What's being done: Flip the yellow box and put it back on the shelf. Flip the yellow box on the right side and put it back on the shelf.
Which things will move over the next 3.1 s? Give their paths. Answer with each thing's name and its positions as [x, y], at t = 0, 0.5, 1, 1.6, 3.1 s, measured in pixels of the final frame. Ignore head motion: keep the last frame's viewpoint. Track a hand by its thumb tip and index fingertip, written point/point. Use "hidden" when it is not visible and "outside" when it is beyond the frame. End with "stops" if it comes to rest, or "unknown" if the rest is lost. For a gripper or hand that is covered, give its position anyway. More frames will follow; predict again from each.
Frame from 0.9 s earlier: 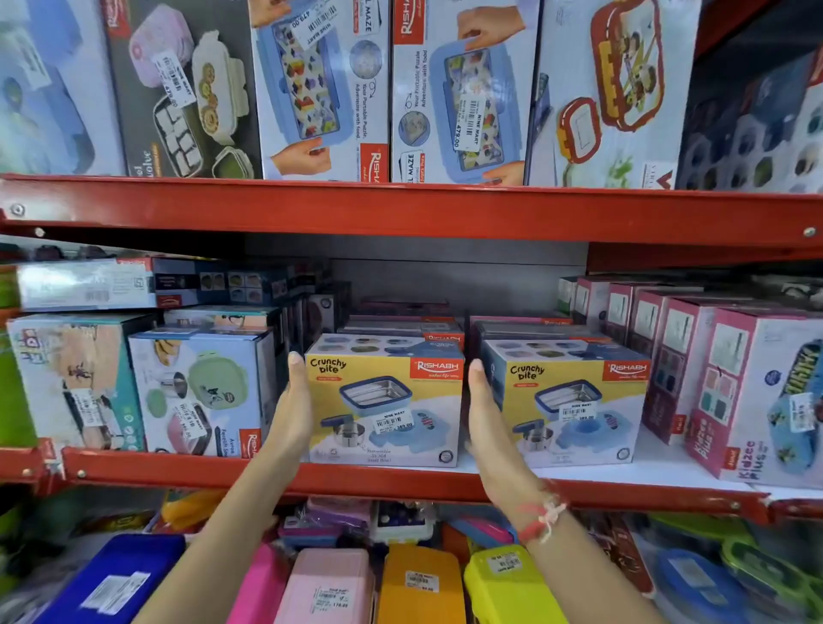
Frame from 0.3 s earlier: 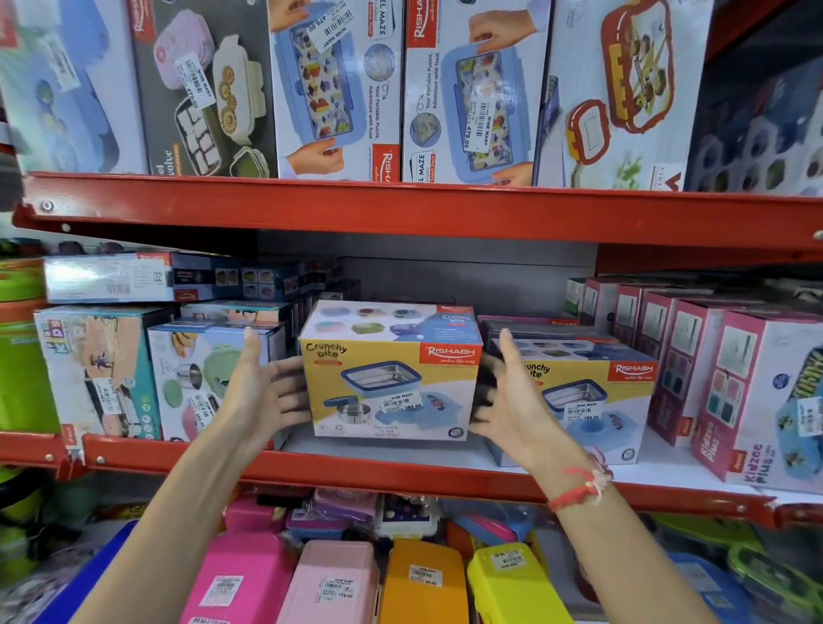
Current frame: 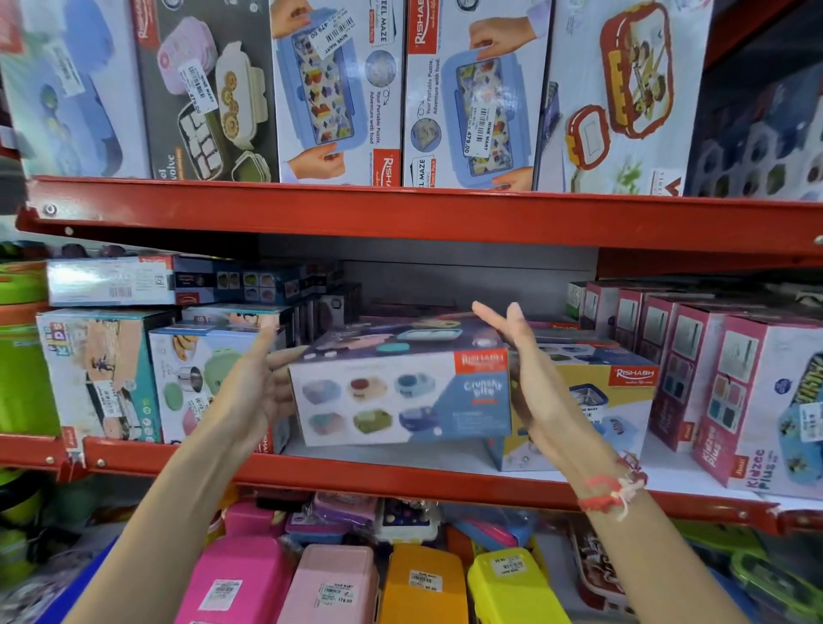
yellow and purple Crunchy Bite box: [401, 382] [391, 392] [390, 398] stops
left hand: [278, 323]/[318, 352] [328, 411]/[311, 355] [334, 427]/[314, 377] [477, 403]/[490, 414] [511, 412]/[492, 365]
right hand: [507, 308]/[469, 306] [448, 397]/[478, 323] [441, 409]/[472, 348] [695, 371]/[683, 359] [661, 382]/[650, 358]

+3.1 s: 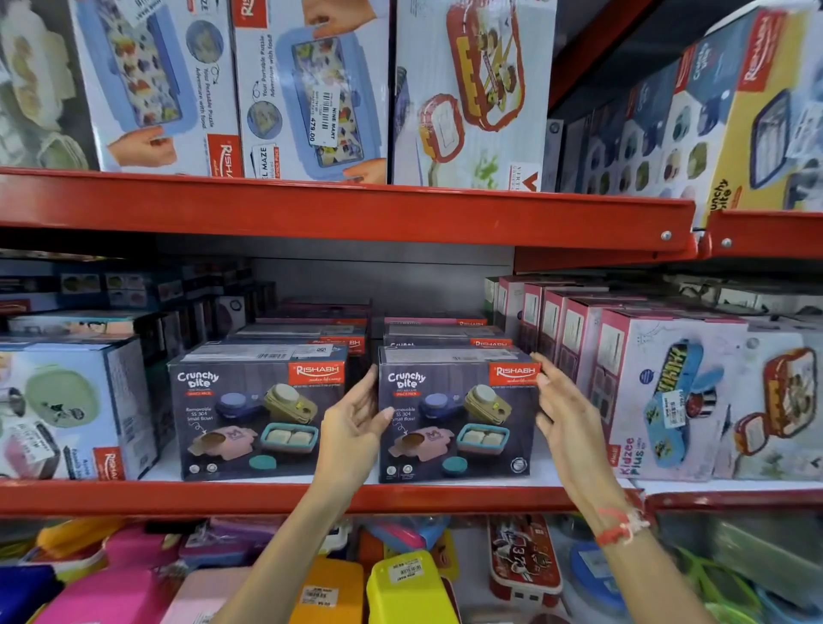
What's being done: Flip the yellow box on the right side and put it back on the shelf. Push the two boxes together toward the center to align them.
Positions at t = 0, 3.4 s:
left hand: [389, 417]/[374, 368] [347, 437]/[392, 409]
right hand: [534, 379]/[527, 354] [584, 424]/[554, 398]

